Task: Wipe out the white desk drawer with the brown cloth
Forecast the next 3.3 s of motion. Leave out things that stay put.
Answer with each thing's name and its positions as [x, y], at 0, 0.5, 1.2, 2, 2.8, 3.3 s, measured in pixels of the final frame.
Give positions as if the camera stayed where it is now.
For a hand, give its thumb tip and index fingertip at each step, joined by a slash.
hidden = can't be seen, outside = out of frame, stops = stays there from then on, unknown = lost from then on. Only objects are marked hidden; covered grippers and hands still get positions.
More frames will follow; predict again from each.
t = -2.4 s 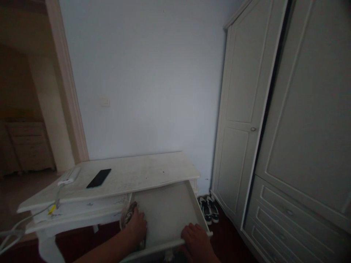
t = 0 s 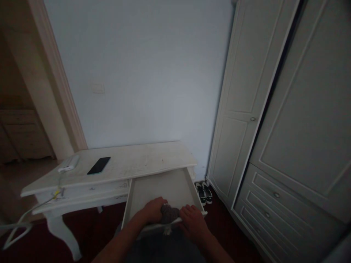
brown patterned cloth: [167, 214] [152, 214] [153, 209] [173, 183] [150, 207] [151, 205]
left hand: [161, 215]/[166, 208] [150, 213]/[153, 213] [147, 230]/[153, 212] [139, 212]/[141, 200] stops
right hand: [177, 224]/[179, 218] [177, 225]/[179, 219] [152, 226]/[153, 203] [172, 185]/[174, 175] [153, 219]/[150, 209] [143, 216]/[141, 204]

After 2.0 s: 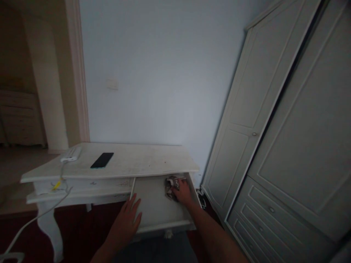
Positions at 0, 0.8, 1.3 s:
brown patterned cloth: [174, 187] [150, 210] [151, 208]
right hand: [173, 189]/[175, 179] [152, 222]/[149, 211] [142, 218]/[140, 205]

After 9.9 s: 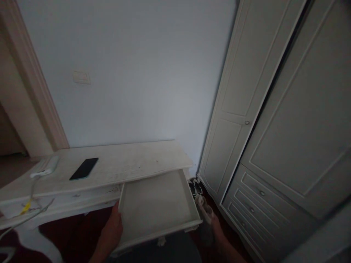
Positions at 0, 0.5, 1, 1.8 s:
brown patterned cloth: hidden [181, 214] [166, 229] [186, 217]

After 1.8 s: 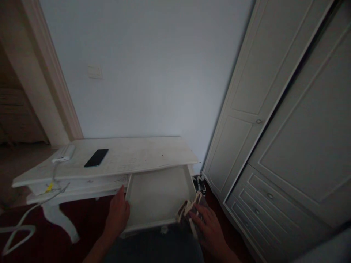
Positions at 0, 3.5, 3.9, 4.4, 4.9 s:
brown patterned cloth: [190, 213] [184, 201] [147, 201] [170, 192] [134, 200]
white desk drawer: [161, 197] [162, 184] [163, 184] [161, 186] [163, 182]
left hand: [128, 202]/[128, 189] [153, 199]/[156, 193] [129, 205]/[124, 196] [126, 205]/[127, 203] [128, 208]/[126, 204]
right hand: [197, 231]/[188, 214] [186, 201]/[185, 195] [148, 210]/[145, 199] [177, 201]/[175, 189] [134, 204]/[135, 191]

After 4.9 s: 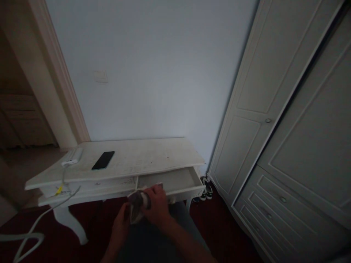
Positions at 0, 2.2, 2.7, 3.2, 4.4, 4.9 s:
brown patterned cloth: [141, 202] hidden [104, 192] [118, 212] [127, 194] [123, 208]
white desk drawer: [169, 183] [169, 201] stops
right hand: [141, 207]/[141, 193] [164, 233]/[169, 224] stops

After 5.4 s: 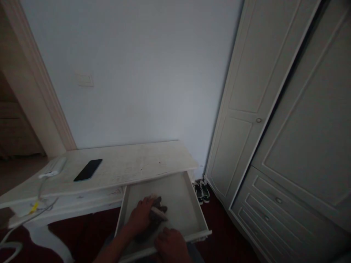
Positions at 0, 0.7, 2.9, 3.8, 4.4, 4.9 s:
brown patterned cloth: [152, 217] [160, 224] hidden [160, 221] [144, 201] [175, 192]
left hand: [146, 215]/[154, 199] [159, 219]/[159, 215] unknown
right hand: [150, 262]/[157, 247] [151, 260]/[155, 245] [150, 258]/[153, 241] [151, 258]/[156, 244] [149, 250]/[156, 246] unknown

